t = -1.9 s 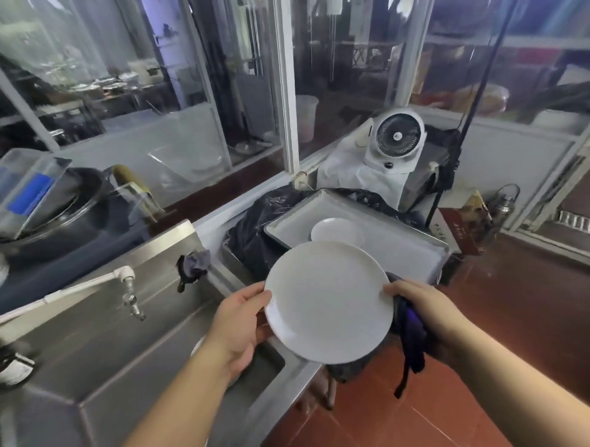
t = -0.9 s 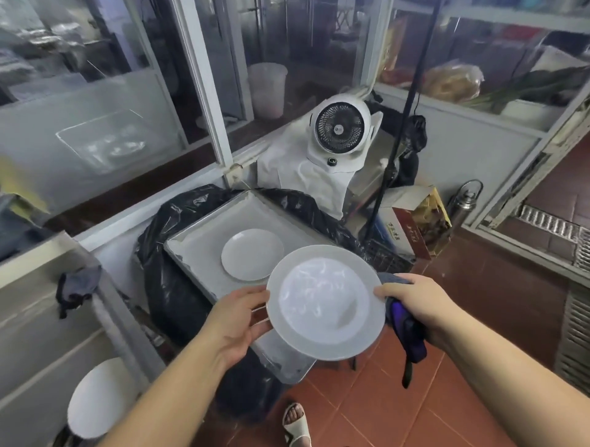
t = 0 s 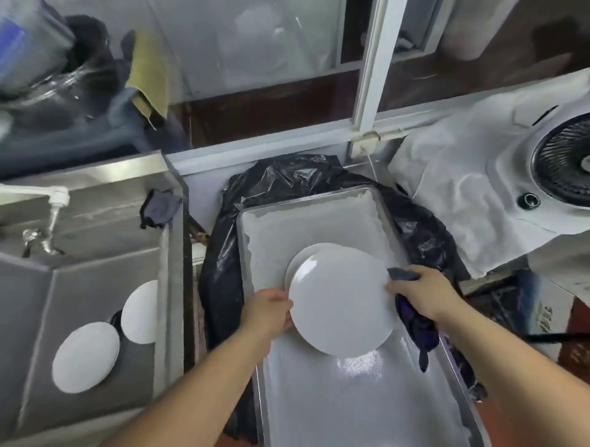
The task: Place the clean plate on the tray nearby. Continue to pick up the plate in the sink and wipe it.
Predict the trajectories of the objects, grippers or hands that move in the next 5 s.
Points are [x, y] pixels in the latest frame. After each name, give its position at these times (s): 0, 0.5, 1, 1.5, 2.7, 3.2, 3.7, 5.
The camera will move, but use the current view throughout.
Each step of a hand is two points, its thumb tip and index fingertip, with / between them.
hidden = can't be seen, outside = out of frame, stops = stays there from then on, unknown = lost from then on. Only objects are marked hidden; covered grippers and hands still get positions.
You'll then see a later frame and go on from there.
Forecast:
white round plate: [342, 301] [334, 284] [329, 281] [328, 281] [329, 288] [329, 288] hidden hidden
dark gray and purple cloth: [415, 315] [392, 291] [384, 291] [381, 292] [380, 342] outside outside [43, 374]
left hand: [288, 308]/[294, 301] [288, 292]/[296, 291] [281, 293]/[288, 300] [280, 293]/[287, 300] [250, 356]/[251, 348] outside outside outside
right hand: [387, 289]/[394, 288] [370, 265]/[372, 262] [370, 263]/[369, 262] [372, 262]/[370, 262] [348, 308]/[352, 304] outside outside [44, 368]/[55, 353]

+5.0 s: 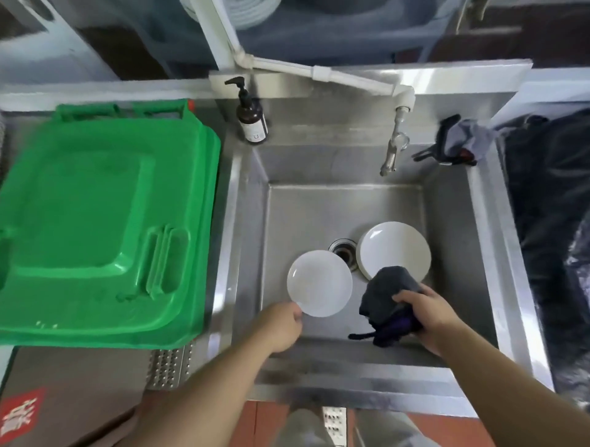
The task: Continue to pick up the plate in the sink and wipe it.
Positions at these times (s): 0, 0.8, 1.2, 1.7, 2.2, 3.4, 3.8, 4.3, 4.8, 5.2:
white round plate: [319, 283] [319, 282] [319, 283] [314, 280] [312, 273] [438, 182] [410, 149] [421, 80] [468, 145] [510, 144]
dark gray and purple cloth: [388, 305] [374, 305] [373, 305] [371, 305] [400, 290] [447, 110] [386, 102] outside outside outside
left hand: [295, 316]/[300, 316] [293, 292]/[286, 289] [288, 291]/[288, 293] [293, 286]/[292, 283] [294, 282]/[295, 270] [425, 236]/[451, 179] [357, 221]/[384, 110] [367, 197]/[366, 7] [383, 230]/[433, 99] [484, 285]/[483, 69]
right hand: [394, 299]/[394, 285] [381, 302]/[381, 290] [380, 302]/[380, 289] [378, 302]/[378, 287] [409, 292]/[409, 272] [443, 162]/[432, 126] [384, 180]/[362, 114] outside [418, 83]/[394, 25] outside

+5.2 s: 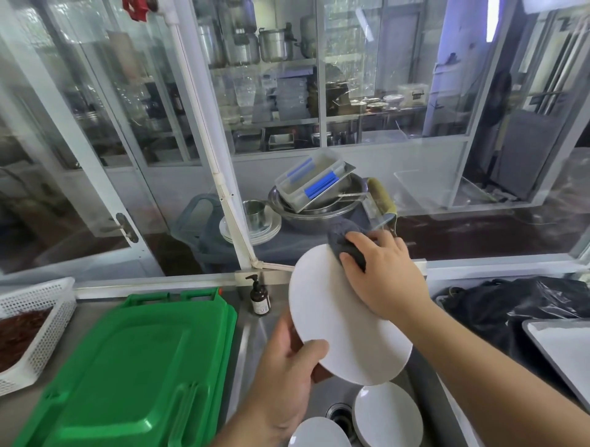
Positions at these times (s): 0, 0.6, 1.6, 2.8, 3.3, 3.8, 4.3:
white round plate: [349, 313] [337, 323] [333, 313] [333, 282] [346, 317] [335, 293] [344, 317]
dark gray and purple cloth: [345, 241] [393, 308] [398, 320] [390, 327] [413, 319] [390, 341] [412, 331]
left hand: [331, 349]/[323, 300] [300, 296]/[311, 295] [296, 288]/[308, 295] [309, 288]/[314, 280] [297, 309]/[307, 307] [315, 322]/[316, 297] [301, 319]/[310, 311]
right hand: [346, 253]/[347, 238] [367, 280]/[367, 283] [378, 293]/[374, 283] [385, 294]/[385, 294] [394, 296]/[391, 287] [380, 317]/[376, 317] [397, 308]/[391, 301]

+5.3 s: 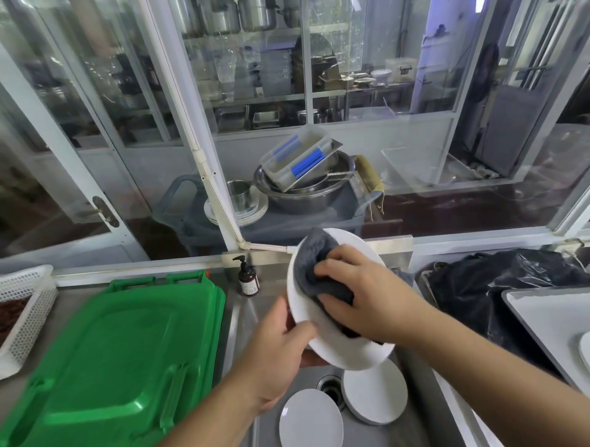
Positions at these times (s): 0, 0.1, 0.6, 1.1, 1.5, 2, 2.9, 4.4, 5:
white round plate: [340, 300] [346, 306] [313, 278] [342, 298] [336, 289] [344, 294] [328, 288] [338, 291] [341, 312]
dark gray and purple cloth: [320, 272] [326, 247] [352, 302] [353, 273] [370, 305] [388, 337] [402, 327] [406, 293] [413, 304]
left hand: [312, 327]/[321, 295] [321, 330]/[323, 297] [301, 314]/[296, 275] [322, 332]/[328, 288] [316, 333]/[329, 275] [321, 348]/[335, 289] [306, 302]/[307, 285] [324, 312]/[317, 295] [304, 286]/[316, 282]
right hand: [323, 295]/[314, 276] [325, 267]/[318, 251] [339, 294]/[337, 287] [342, 246]/[341, 245] [356, 246]/[343, 271] [380, 279]/[359, 281] [402, 290]/[389, 295] [375, 247]/[370, 242] [382, 253]/[371, 255]

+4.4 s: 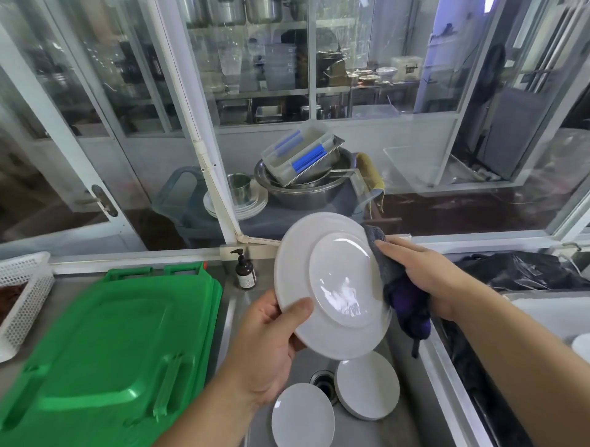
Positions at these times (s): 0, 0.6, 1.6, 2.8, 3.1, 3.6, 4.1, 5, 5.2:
white round plate: [334, 286] [337, 307] [345, 308] [353, 302] [339, 282] [351, 291] [336, 269] [325, 274] [319, 271]
dark gray and purple cloth: [402, 290] [408, 301] [410, 308] [419, 303] [392, 324] [420, 302] [396, 308] [387, 317] [374, 322]
left hand: [319, 306]/[313, 289] [300, 279]/[313, 276] [311, 279]/[321, 278] [315, 271]/[325, 272] [313, 268]/[315, 263] [304, 266]/[315, 261] [304, 248]/[318, 254] [308, 283]/[318, 271] [308, 280]/[315, 271]
right hand: [373, 243]/[368, 239] [379, 249]/[369, 251] [391, 255]/[381, 258] [412, 247]/[401, 251] [402, 267]/[388, 270] [405, 250]/[396, 251] [397, 249]/[384, 254] [386, 268]/[382, 264] [371, 293]/[372, 292]

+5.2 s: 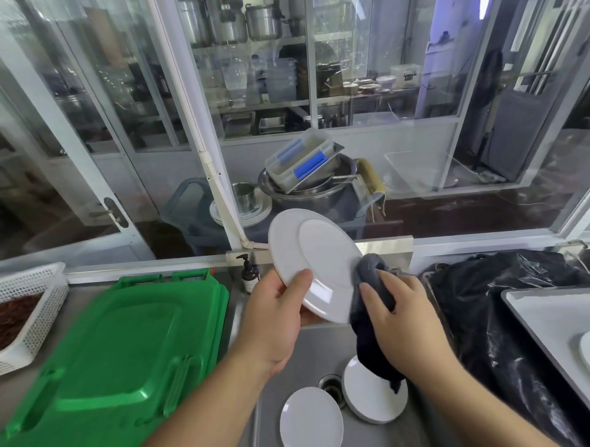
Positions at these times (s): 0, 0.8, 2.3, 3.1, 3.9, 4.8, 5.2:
white round plate: [316, 265] [327, 287] [344, 279] [368, 280] [381, 333] outside hidden
dark gray and purple cloth: [371, 313] [375, 298] [382, 312] [422, 335] [467, 374] outside hidden
left hand: [306, 274]/[313, 266] [321, 299]/[328, 295] [340, 323]/[353, 275] [352, 314]/[345, 269] [318, 316]/[326, 309] outside outside
right hand: [366, 285]/[368, 286] [363, 275]/[359, 270] [375, 274]/[358, 286] [422, 265]/[390, 277] [442, 337]/[436, 330] outside unknown

